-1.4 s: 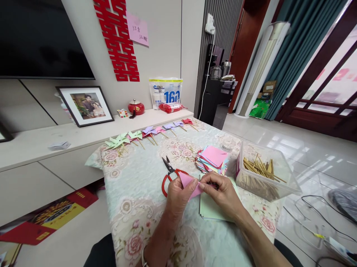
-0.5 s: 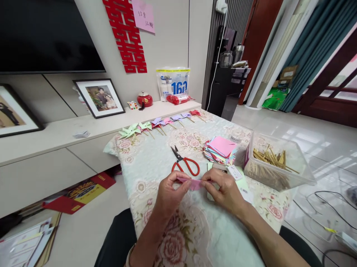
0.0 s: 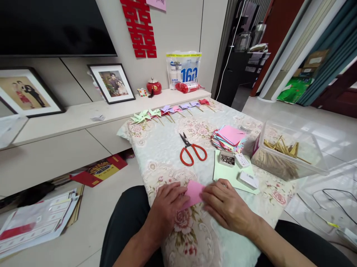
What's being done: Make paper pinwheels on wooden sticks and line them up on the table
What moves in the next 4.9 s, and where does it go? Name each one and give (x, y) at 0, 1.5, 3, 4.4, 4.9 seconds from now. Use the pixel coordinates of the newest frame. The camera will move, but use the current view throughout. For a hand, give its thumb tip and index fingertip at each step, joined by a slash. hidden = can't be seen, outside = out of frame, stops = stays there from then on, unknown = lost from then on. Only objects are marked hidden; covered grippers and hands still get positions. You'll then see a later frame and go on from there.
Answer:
left hand: (180, 199)/(191, 198) (201, 231)/(201, 207) (201, 231)/(200, 208) (182, 207)/(190, 202) (186, 199)/(193, 201)
right hand: (206, 204)/(200, 197) (222, 195)/(223, 199) (207, 207)/(198, 193) (211, 201)/(202, 194) (211, 199)/(202, 187)

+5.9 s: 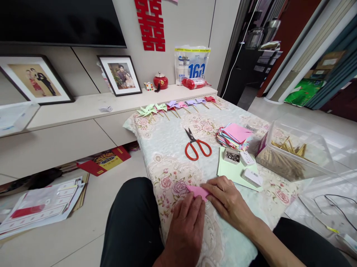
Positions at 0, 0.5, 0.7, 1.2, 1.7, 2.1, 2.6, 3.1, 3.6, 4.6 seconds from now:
left hand: (197, 218)/(206, 204) (196, 219)/(205, 205) (196, 219)/(204, 204) (193, 220)/(201, 204) (194, 222)/(201, 203) (198, 223)/(201, 203) (192, 221)/(201, 202) (184, 220)/(197, 201) (186, 224)/(195, 205) (187, 222)/(197, 202)
right hand: (210, 194)/(201, 185) (211, 195)/(203, 187) (213, 203)/(202, 196) (213, 210)/(201, 203) (218, 206)/(205, 200) (217, 205)/(206, 199) (219, 204)/(206, 199) (219, 196)/(208, 186) (213, 194)/(203, 182) (211, 193)/(206, 195)

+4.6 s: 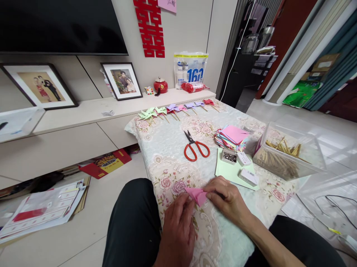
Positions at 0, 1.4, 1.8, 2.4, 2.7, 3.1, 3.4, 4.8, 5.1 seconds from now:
pink paper square: (197, 195) (200, 196) (199, 192) (196, 183) (198, 183) (205, 190) (206, 196) (204, 180) (201, 173)
left hand: (186, 220)/(195, 201) (199, 193)/(187, 180) (192, 190)/(185, 180) (187, 184)/(182, 174) (189, 186)/(185, 178) (199, 193)/(197, 184) (208, 198)/(209, 191) (208, 180)/(205, 186) (206, 174)/(203, 174)
right hand: (208, 192)/(204, 193) (217, 196)/(210, 198) (216, 193)/(210, 194) (211, 206)/(208, 196) (224, 186)/(219, 171) (214, 186)/(215, 162) (209, 189)/(208, 167) (218, 179)/(216, 161) (217, 180)/(215, 160)

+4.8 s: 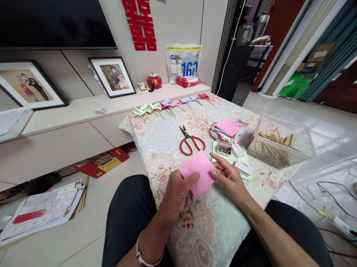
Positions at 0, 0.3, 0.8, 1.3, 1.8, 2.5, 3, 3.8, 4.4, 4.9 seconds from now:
pink paper square: (198, 173) (195, 166) (198, 163) (206, 162) (197, 165) (195, 170) (194, 169) (194, 171) (195, 174) (193, 171)
left hand: (202, 172)/(199, 179) (199, 167)/(198, 167) (202, 166)/(201, 166) (195, 172)/(184, 165) (208, 176)/(208, 173) (199, 172)/(199, 171) (200, 172)/(198, 171) (199, 173)/(198, 172) (200, 175)/(200, 171) (197, 172)/(196, 170)
right hand: (212, 171)/(210, 154) (210, 172)/(209, 153) (208, 174)/(207, 174) (215, 168)/(214, 167) (210, 181)/(201, 177) (208, 184)/(199, 186) (205, 181)/(202, 183) (206, 183)/(200, 184) (208, 180)/(205, 185) (206, 183)/(199, 183)

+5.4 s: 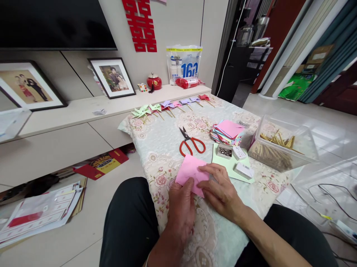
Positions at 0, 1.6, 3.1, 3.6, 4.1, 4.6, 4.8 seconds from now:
pink paper square: (192, 174) (195, 178) (205, 185) (206, 183) (206, 181) (198, 177) (196, 176)
left hand: (198, 176)/(196, 175) (203, 181)/(201, 178) (203, 184)/(202, 181) (207, 179)/(203, 173) (213, 181)/(211, 175) (202, 177)/(201, 174) (201, 175)/(201, 171)
right hand: (209, 187)/(199, 187) (205, 183)/(206, 188) (208, 182)/(206, 160) (208, 181)/(208, 158) (208, 179)/(210, 157) (220, 171)/(218, 165) (212, 184)/(205, 183)

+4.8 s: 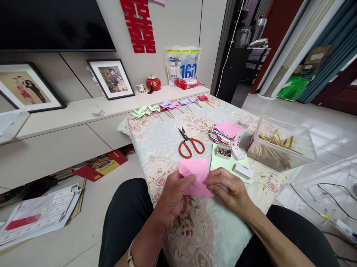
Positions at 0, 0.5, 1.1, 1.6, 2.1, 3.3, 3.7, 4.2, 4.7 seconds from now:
pink paper square: (195, 177) (196, 177) (198, 178) (198, 178) (199, 179) (204, 187) (204, 187) (206, 179) (204, 175)
left hand: (200, 176)/(200, 172) (202, 179)/(200, 178) (204, 184)/(203, 181) (206, 182)/(203, 182) (204, 184)/(203, 183) (198, 193)/(204, 192) (198, 192)/(204, 187) (202, 176)/(200, 170) (205, 178)/(203, 177)
right hand: (211, 185)/(204, 184) (208, 191)/(201, 192) (201, 189)/(208, 193) (203, 188)/(209, 192) (203, 189)/(209, 193) (205, 187)/(201, 165) (204, 189)/(199, 163) (207, 179)/(207, 155) (205, 176)/(208, 157)

